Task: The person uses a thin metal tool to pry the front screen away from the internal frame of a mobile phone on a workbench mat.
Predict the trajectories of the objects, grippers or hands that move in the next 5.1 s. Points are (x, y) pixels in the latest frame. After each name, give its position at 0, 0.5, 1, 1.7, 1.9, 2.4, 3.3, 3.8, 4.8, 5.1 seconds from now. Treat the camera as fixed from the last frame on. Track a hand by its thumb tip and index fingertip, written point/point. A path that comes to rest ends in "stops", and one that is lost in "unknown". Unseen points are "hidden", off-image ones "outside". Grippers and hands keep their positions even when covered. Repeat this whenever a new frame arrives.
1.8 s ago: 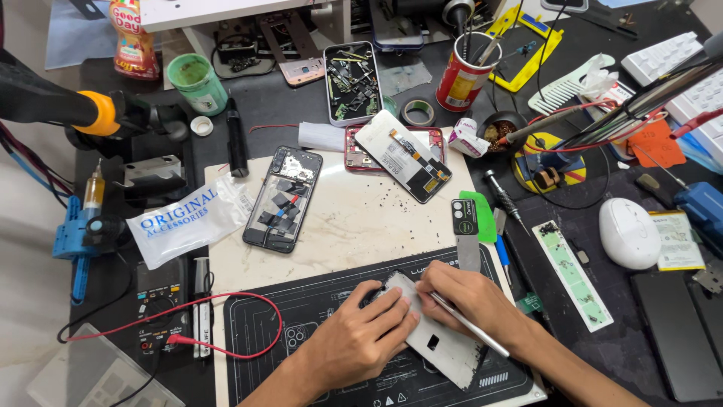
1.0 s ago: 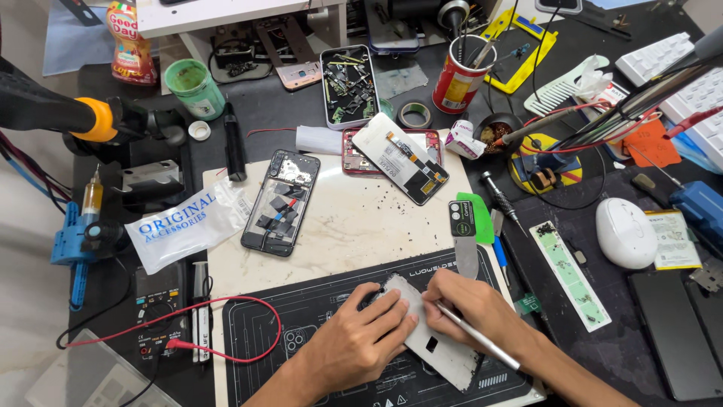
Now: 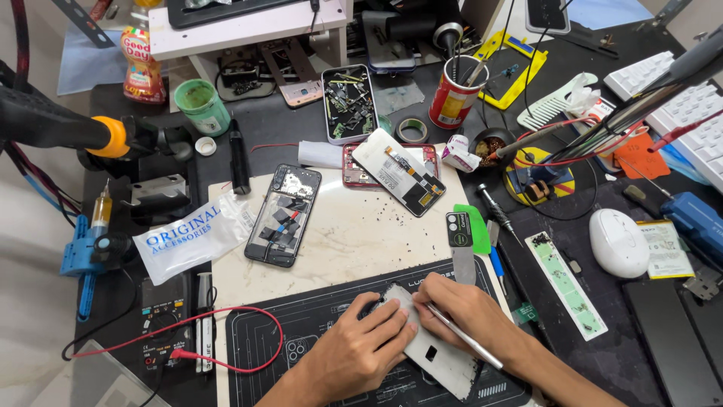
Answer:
phone frame with gray metal plate: (430, 343) (429, 342) (428, 343) (428, 344) (427, 347) (427, 345) (429, 355) (415, 354) (404, 357) (407, 358)
thin silver metal blade tool: (459, 331) (459, 329) (459, 328) (460, 326) (462, 326) (464, 329) (462, 308) (474, 285) (456, 321) (459, 316)
left hand: (405, 354)/(412, 325) (403, 354)/(410, 327) (403, 354)/(411, 326) (399, 354)/(409, 327) (395, 355)/(409, 329) (396, 351)/(407, 327) (392, 354)/(405, 336) (396, 346)/(408, 323) (378, 330)/(391, 317) (387, 329)/(398, 317)
right hand: (421, 316)/(427, 301) (421, 315)/(424, 303) (421, 314)/(426, 304) (420, 315)/(427, 301) (421, 315)/(425, 302) (423, 316)/(430, 302) (418, 306)/(411, 271) (421, 284)/(419, 289) (436, 309)/(427, 293) (430, 300)/(430, 288)

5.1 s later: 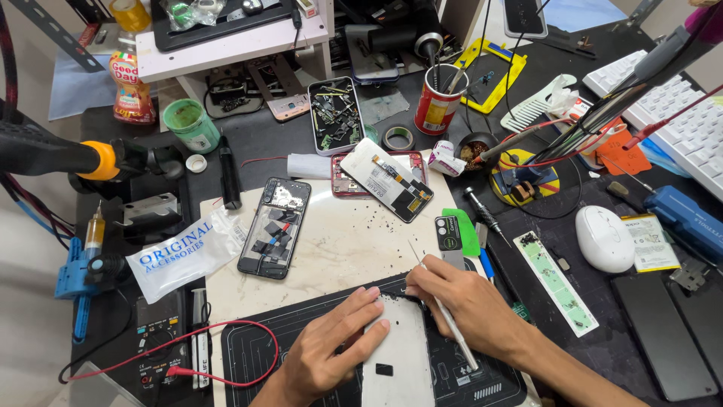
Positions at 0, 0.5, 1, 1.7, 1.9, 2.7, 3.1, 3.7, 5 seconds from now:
phone frame with gray metal plate: (395, 358) (402, 347) (399, 349) (407, 350) (409, 351) (406, 351) (407, 352) (403, 351) (409, 351)
thin silver metal blade tool: (446, 314) (452, 273) (476, 325) (454, 340) stops
left hand: (376, 331)/(386, 319) (366, 337)/(382, 311) (370, 341)/(389, 313) (377, 345)/(392, 313) (375, 350)/(391, 316) (371, 359)/(393, 318) (375, 359)/(394, 318) (367, 354)/(390, 316) (378, 356)/(394, 316)
right hand: (418, 300)/(416, 289) (418, 257)/(439, 253) (433, 308)/(435, 302) (424, 326)/(429, 310) (423, 325)/(429, 312) (425, 327)/(429, 310) (425, 321)/(430, 308) stops

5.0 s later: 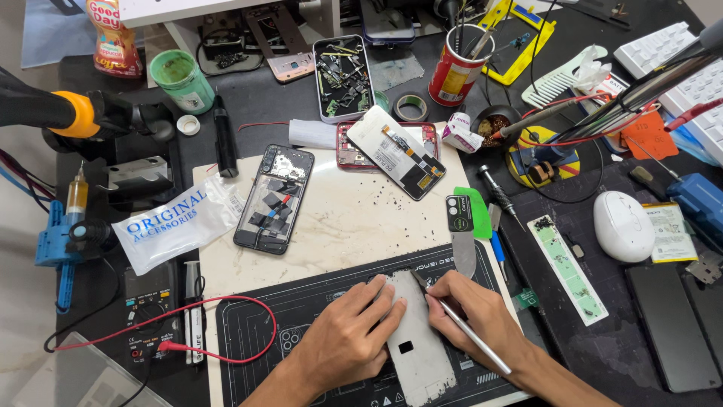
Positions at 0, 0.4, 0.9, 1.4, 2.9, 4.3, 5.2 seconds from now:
phone frame with gray metal plate: (415, 337) (397, 336) (387, 332) (394, 338) (371, 295) (346, 270) (330, 278)
thin silver metal blade tool: (463, 324) (465, 321) (466, 316) (472, 304) (449, 282) (447, 272) (461, 259)
left hand: (382, 339)/(402, 301) (375, 338)/(390, 303) (362, 323)/(385, 300) (380, 328)/(393, 302) (415, 305)/(385, 234) (391, 290)/(371, 227) (379, 293)/(354, 224)
right hand: (429, 307)/(436, 298) (430, 306)/(435, 297) (429, 303)/(433, 294) (431, 289)/(430, 270) (434, 272)/(428, 261) (425, 259)/(426, 251) (430, 242)/(441, 240)

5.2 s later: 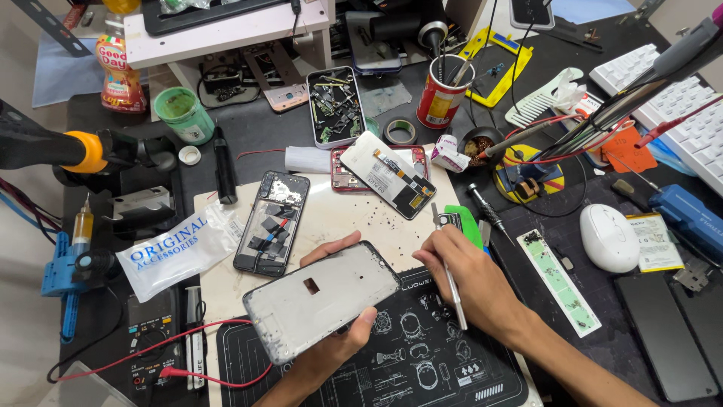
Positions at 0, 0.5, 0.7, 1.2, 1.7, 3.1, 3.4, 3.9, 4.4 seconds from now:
phone frame with gray metal plate: (322, 297) (335, 327) (343, 327) (366, 331) (368, 321) (352, 311) (356, 313) (346, 298) (376, 305)
thin silver metal blade tool: (450, 272) (451, 275) (463, 284) (455, 291) (438, 297) (430, 294) (439, 284) (432, 295) (458, 313)
left hand: (371, 310)/(344, 243) (389, 333)/(343, 261) (393, 332)/(347, 262) (409, 328)/(366, 274) (408, 329)/(370, 264) (393, 314)/(359, 255) (397, 324)/(368, 259) (392, 305)/(351, 250) (349, 254)/(353, 228)
right hand: (420, 257)/(430, 255) (418, 258)/(412, 250) (411, 292)/(410, 285) (409, 283)/(414, 278) (415, 284)/(418, 277) (413, 285)/(414, 272) (421, 273)/(424, 263) (411, 299)/(403, 272) (437, 312)/(430, 293)

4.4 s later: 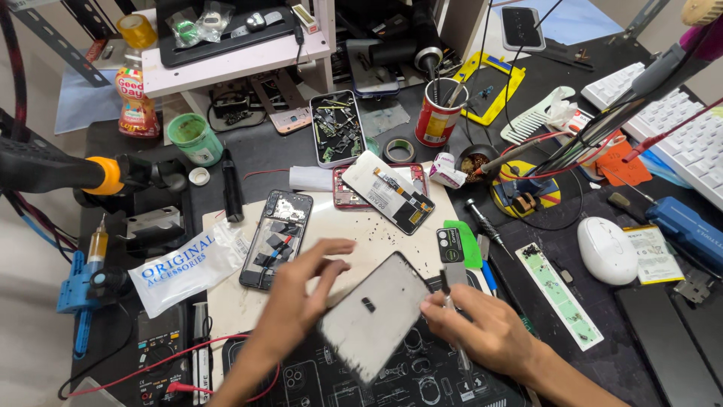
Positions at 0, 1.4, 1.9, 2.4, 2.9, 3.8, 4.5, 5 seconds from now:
phone frame with gray metal plate: (376, 315) (376, 333) (382, 347) (382, 349) (381, 344) (377, 341) (374, 334) (373, 331)
thin silver metal blade tool: (455, 322) (457, 354) (453, 366) (445, 366) (445, 365) (445, 354) (458, 356) (461, 356)
left hand: (348, 266)/(353, 241) (403, 350)/(379, 291) (411, 364)/(373, 302) (410, 365)/(373, 307) (406, 367)/(374, 302) (400, 367)/(372, 301) (401, 363)/(375, 298) (402, 360)/(377, 291)
right hand: (436, 322)/(427, 303) (428, 340)/(432, 327) (422, 341)/(429, 333) (421, 346)/(430, 337) (418, 343)/(423, 332) (423, 339)/(419, 322) (429, 338)/(435, 324) (432, 342)/(437, 327)

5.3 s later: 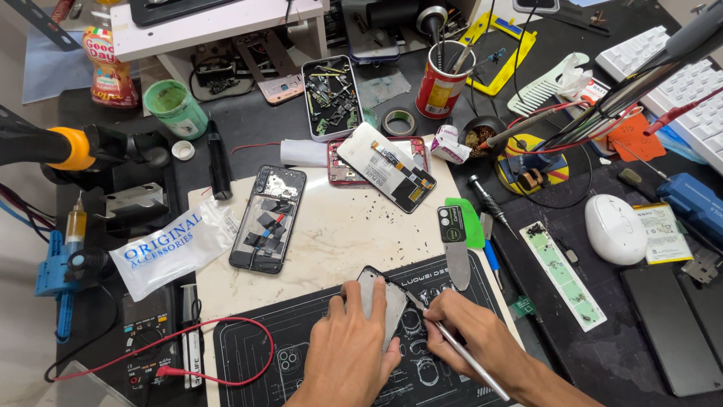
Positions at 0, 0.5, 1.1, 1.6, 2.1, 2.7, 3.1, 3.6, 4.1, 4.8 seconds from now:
thin silver metal blade tool: (460, 347) (462, 364) (456, 349) stops
left hand: (396, 352)/(374, 278) (391, 351)/(377, 275) (392, 349)/(377, 277) (389, 350)/(378, 276) (382, 351)/(376, 282) stops
right hand: (429, 334)/(432, 316) (434, 349)/(432, 327) (428, 337)/(433, 319) (427, 337)/(435, 321) (423, 335)/(432, 325) (424, 336)/(434, 322) (422, 330)/(434, 320) stops

